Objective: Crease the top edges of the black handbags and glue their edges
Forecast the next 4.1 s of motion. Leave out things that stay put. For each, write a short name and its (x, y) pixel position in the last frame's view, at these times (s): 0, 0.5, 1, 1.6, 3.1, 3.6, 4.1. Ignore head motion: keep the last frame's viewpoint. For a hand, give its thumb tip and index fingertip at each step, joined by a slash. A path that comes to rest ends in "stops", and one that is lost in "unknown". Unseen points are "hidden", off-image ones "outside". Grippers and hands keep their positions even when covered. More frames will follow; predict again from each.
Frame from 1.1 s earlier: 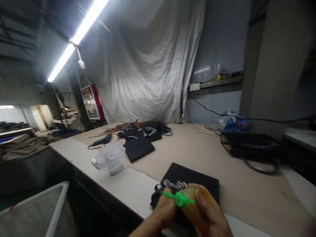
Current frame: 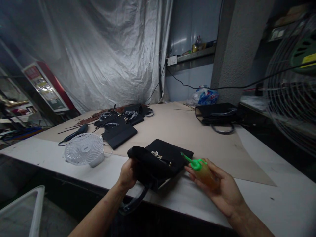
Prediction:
black handbag: (160, 163) (161, 169) (161, 167) (158, 159) (159, 167) (165, 161) (161, 175)
glue bottle with green nozzle: (203, 173) (192, 150) (184, 148) (186, 149) (245, 200) (260, 197) (249, 182)
left hand: (141, 161)/(142, 159) (149, 161)/(151, 163) (146, 163)/(150, 161) (153, 155)/(148, 138) (145, 150)/(154, 148) (156, 139)/(159, 140) (176, 149)/(176, 148)
right hand: (205, 161)/(201, 160) (191, 142)/(189, 142) (186, 138)/(184, 137) (189, 140)/(186, 138) (243, 193)/(234, 178) (258, 185)/(248, 175) (243, 174)/(247, 166)

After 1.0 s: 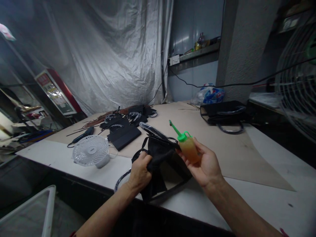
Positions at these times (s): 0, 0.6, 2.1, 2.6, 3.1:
black handbag: (165, 168) (162, 160) (164, 169) (169, 162) (166, 176)
glue bottle with green nozzle: (189, 148) (191, 150) (258, 204) (275, 202) (261, 185)
left hand: (150, 164)/(154, 162) (157, 156)/(152, 139) (149, 151)/(158, 149) (159, 140)/(163, 141) (180, 149)/(181, 148)
right hand: (191, 138)/(188, 137) (194, 141)/(191, 138) (255, 196)/(245, 180) (272, 188)/(261, 178) (255, 176)/(259, 167)

